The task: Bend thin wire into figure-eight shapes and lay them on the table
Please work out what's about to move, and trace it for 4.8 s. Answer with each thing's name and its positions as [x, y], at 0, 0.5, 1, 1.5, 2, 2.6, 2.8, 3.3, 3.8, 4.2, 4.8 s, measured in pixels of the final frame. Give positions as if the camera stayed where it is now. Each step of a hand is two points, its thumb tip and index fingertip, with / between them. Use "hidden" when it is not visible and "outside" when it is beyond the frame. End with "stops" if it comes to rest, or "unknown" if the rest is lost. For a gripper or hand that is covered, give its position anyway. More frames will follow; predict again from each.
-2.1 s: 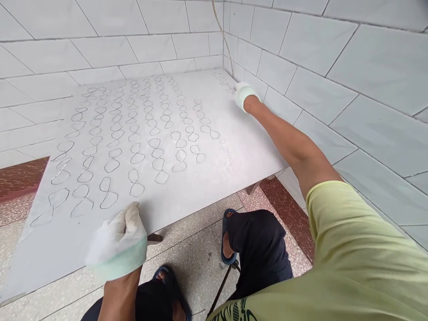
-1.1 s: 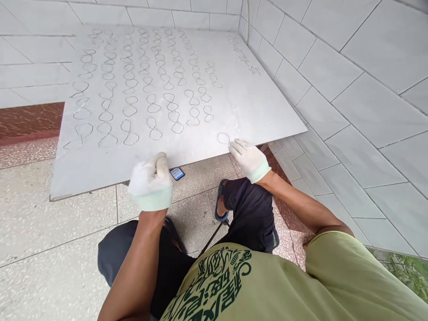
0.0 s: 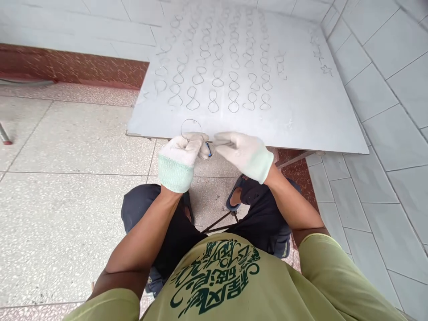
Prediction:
thin metal wire: [194, 130] [210, 99] [224, 100] [248, 115] [229, 106] [223, 106] [223, 108] [221, 114] [224, 115] stops
left hand: [202, 136]/[206, 145] [203, 106]/[206, 111] [219, 101]/[219, 106] [240, 126]/[247, 126] [223, 106]/[225, 107] [220, 102]/[217, 110] [222, 102]/[216, 113] [223, 106]/[216, 117] [229, 106]/[214, 122] [224, 106]/[211, 122] [230, 111]/[211, 126]
right hand: [214, 147]/[208, 145] [209, 102]/[206, 107] [225, 99]/[226, 105] [245, 90]/[247, 103] [230, 101]/[229, 111] [224, 104]/[223, 116] [222, 107]/[223, 122] [220, 112]/[222, 127] [222, 113]/[220, 125] [223, 113]/[216, 127] [225, 114]/[223, 132]

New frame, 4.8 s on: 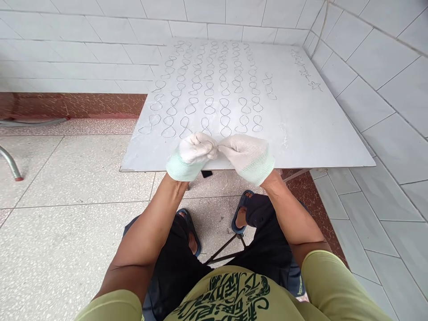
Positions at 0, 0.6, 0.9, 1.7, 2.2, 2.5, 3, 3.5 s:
thin metal wire: [217, 145] [217, 144] [215, 140] [216, 135] [216, 135] [216, 136] [219, 141] [215, 141]
left hand: [218, 146]/[202, 158] [214, 144]/[210, 148] [212, 139]/[207, 144] [212, 135]/[209, 144] [206, 133]/[208, 138] [210, 141]/[208, 131] [212, 145]/[209, 128] [213, 143]/[213, 148]
right hand: [216, 144]/[216, 161] [218, 144]/[215, 151] [217, 142]/[219, 153] [220, 134]/[213, 141] [221, 135]/[214, 144] [219, 138]/[212, 144] [219, 139]/[213, 144] [214, 139]/[204, 147]

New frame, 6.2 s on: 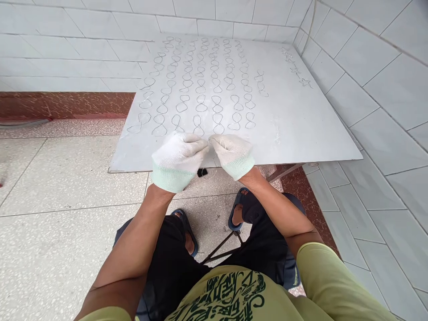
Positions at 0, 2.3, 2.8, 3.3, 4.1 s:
right hand: [209, 137]/[205, 150] [208, 142]/[198, 138] [210, 148]/[198, 139] [205, 158]/[196, 138] [206, 143]/[201, 150]

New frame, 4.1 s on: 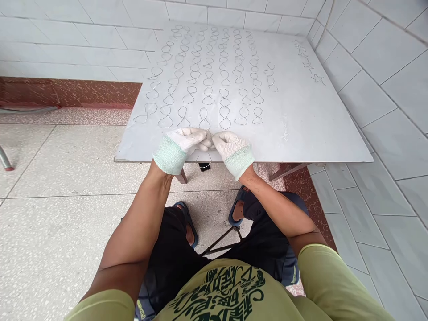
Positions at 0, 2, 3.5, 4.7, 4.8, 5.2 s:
right hand: [212, 136]/[206, 144] [213, 138]/[204, 140] [221, 141]/[221, 153] [220, 138]/[221, 149] stops

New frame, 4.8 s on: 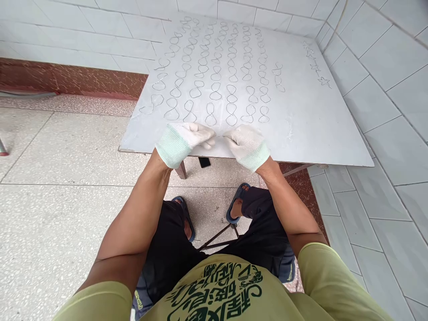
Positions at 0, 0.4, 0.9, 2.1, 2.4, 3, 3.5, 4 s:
thin metal wire: [219, 136] [220, 136] [222, 133] [222, 128] [221, 127] [222, 126] [223, 128] [218, 119]
right hand: [224, 136]/[224, 146] [226, 134]/[223, 145] [228, 133]/[232, 145] [224, 129]/[230, 143] [225, 128]/[232, 143] [223, 127]/[225, 138] [224, 128]/[222, 137] [219, 124]/[214, 123]

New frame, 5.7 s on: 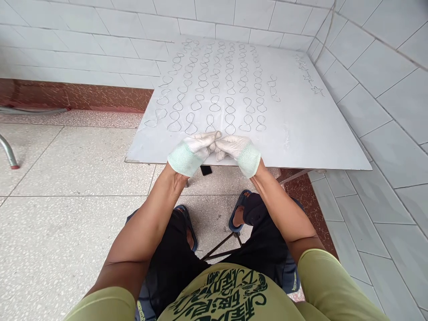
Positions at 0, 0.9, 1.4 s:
thin metal wire: [218, 136] [218, 145] [219, 145]
right hand: [212, 140]/[215, 151] [212, 152]/[221, 163] [214, 153]/[223, 163]

